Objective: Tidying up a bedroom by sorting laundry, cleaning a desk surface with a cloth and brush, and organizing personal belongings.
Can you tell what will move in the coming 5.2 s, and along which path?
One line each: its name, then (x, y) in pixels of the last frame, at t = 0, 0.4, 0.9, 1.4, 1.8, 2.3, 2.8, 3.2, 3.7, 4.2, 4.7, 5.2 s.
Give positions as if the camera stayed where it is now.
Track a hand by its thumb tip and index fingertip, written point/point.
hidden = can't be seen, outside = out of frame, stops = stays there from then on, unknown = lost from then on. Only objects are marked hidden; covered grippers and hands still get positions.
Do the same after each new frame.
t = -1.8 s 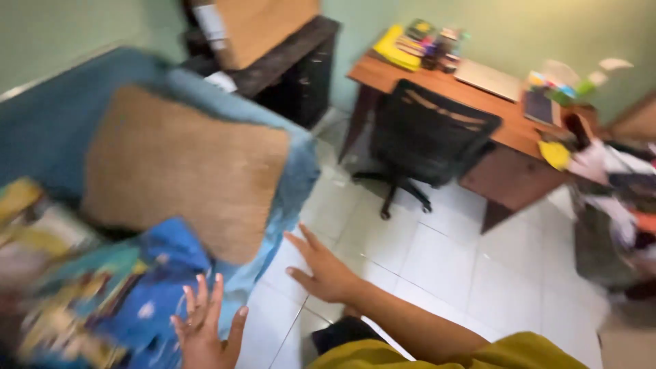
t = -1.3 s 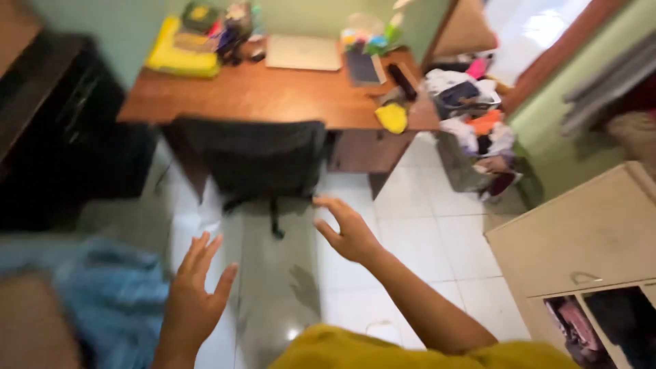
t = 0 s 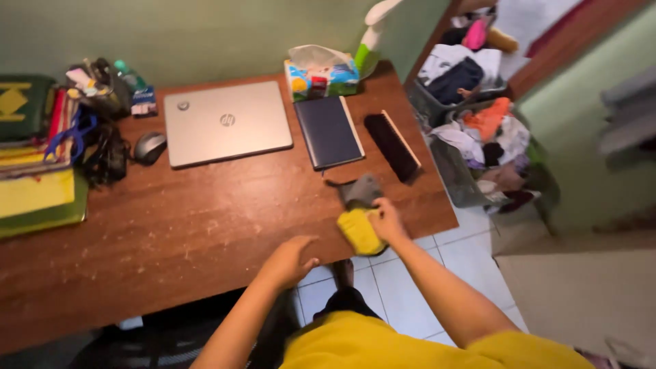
yellow and gray cleaning cloth: (361, 215) (347, 213) (293, 171) (292, 201) (263, 204) (170, 216) (252, 201) (310, 207) (251, 139) (248, 120) (244, 156) (250, 121)
left hand: (317, 261)/(317, 234) (288, 230)/(300, 193) (233, 211)/(239, 175) (278, 221)/(254, 206) (256, 221)/(237, 202) (159, 234)/(143, 232) (259, 212)/(230, 201) (189, 194)/(161, 191) (197, 191)/(164, 191) stops
right hand: (368, 214)/(373, 203) (353, 199)/(342, 166) (369, 141)/(351, 133) (290, 197)/(280, 169) (253, 208)/(243, 182) (146, 220)/(127, 203) (252, 191)/(243, 175) (305, 178)/(296, 172) (210, 139)/(198, 119) (226, 94)/(216, 83) (217, 155)/(197, 148) (229, 108)/(224, 93)

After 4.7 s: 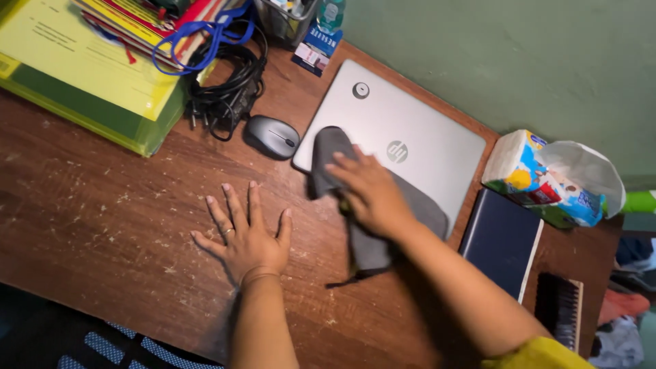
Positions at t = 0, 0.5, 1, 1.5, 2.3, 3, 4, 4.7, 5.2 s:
yellow and gray cleaning cloth: (374, 210) (409, 164) (364, 285) (364, 285) (348, 360) outside outside outside outside
wooden hand brush with dark bristles: (560, 313) (560, 313) (560, 313) (560, 313) (560, 313) (554, 328) (609, 282) outside outside
gray and black computer mouse: (272, 136) (272, 136) (272, 136) (290, 99) stops
left hand: (286, 212)/(251, 183) (288, 212)/(253, 182) (289, 212)/(254, 181) (287, 211)/(252, 181) (290, 208)/(253, 180) (472, 362)/(489, 329) outside (398, 330)/(414, 316) (420, 337)/(419, 298)
right hand: (347, 189)/(332, 166) (403, 135)/(412, 112) (279, 172)/(292, 133) (307, 104)/(278, 80) outside/(315, 347) (554, 352)/(597, 352) (597, 293)/(626, 276) outside outside

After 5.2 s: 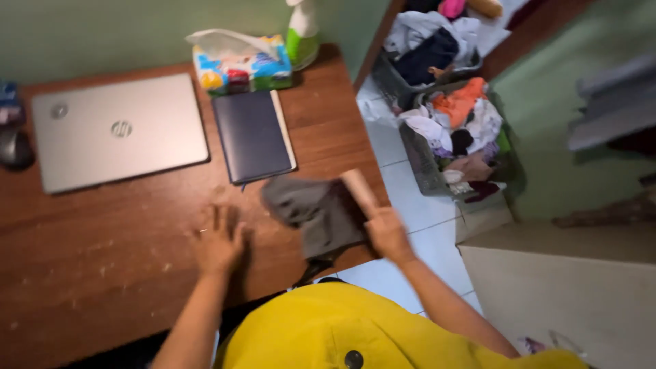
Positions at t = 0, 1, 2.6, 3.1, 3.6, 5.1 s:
yellow and gray cleaning cloth: (320, 217) (320, 217) (320, 217) (370, 163) (379, 156) (327, 148)
wooden hand brush with dark bristles: (361, 205) (396, 187) (327, 203) hidden hidden (319, 222)
left hand: (242, 223)/(221, 201) (241, 240)/(218, 227) (342, 191)/(321, 193) unknown
right hand: (369, 223)/(371, 211) (392, 205)/(396, 194) (397, 197)/(393, 191) (374, 204)/(374, 210) (406, 171)/(393, 165) (340, 148)/(324, 140)

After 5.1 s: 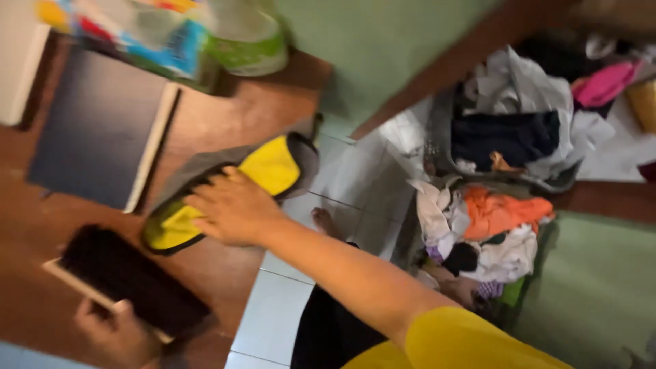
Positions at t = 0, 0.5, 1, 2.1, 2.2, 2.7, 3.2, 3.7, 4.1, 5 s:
yellow and gray cleaning cloth: (234, 190) (234, 184) (235, 204) (83, 198) (16, 187) outside (75, 284) outside outside outside
wooden hand brush with dark bristles: (128, 287) (118, 288) (107, 289) outside outside outside outside outside outside outside
right hand: (195, 225)/(186, 197) (201, 226)/(187, 202) (205, 261)/(195, 252) (25, 287)/outside outside outside outside outside outside outside

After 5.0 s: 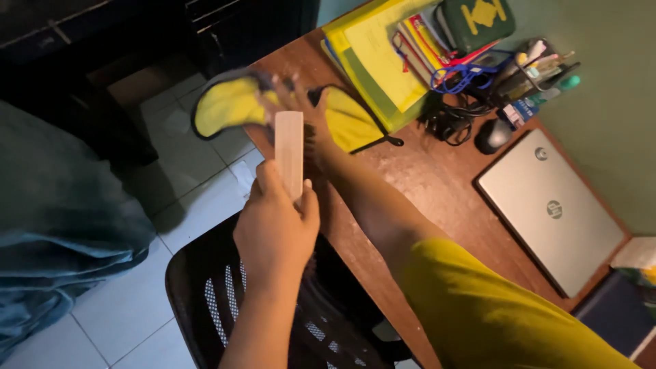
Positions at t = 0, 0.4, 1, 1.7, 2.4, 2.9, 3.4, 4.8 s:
yellow and gray cleaning cloth: (287, 111) (443, 336) (488, 281) outside outside (630, 365) (597, 349) outside
wooden hand brush with dark bristles: (290, 159) (323, 203) (475, 345) (478, 301) (483, 302) stops
left hand: (309, 184)/(275, 168) (346, 202)/(318, 181) (496, 364)/(482, 325) (492, 322)/(483, 296) outside/(535, 366) (550, 364)/(573, 334) (535, 354)/(539, 329) (547, 357)/(568, 332)
right hand: (274, 124)/(264, 93) (408, 357)/(395, 330) (448, 278)/(451, 252) outside (605, 348)/(628, 332) (608, 342)/(628, 320) (567, 333)/(587, 304) outside

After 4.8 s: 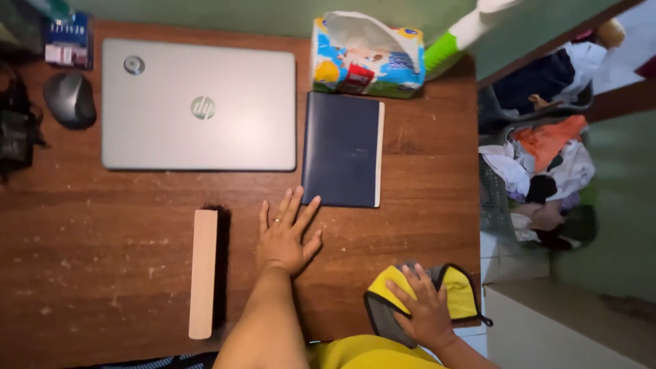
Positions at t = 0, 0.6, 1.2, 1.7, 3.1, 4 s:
yellow and gray cleaning cloth: (422, 302) (341, 170) (364, 179) (427, 190) (216, 77) (357, 170)
right hand: (395, 312)/(388, 282) (319, 176)/(308, 144) (353, 188)/(344, 154) (409, 192)/(419, 164) (216, 90)/(172, 67) (363, 173)/(346, 144)

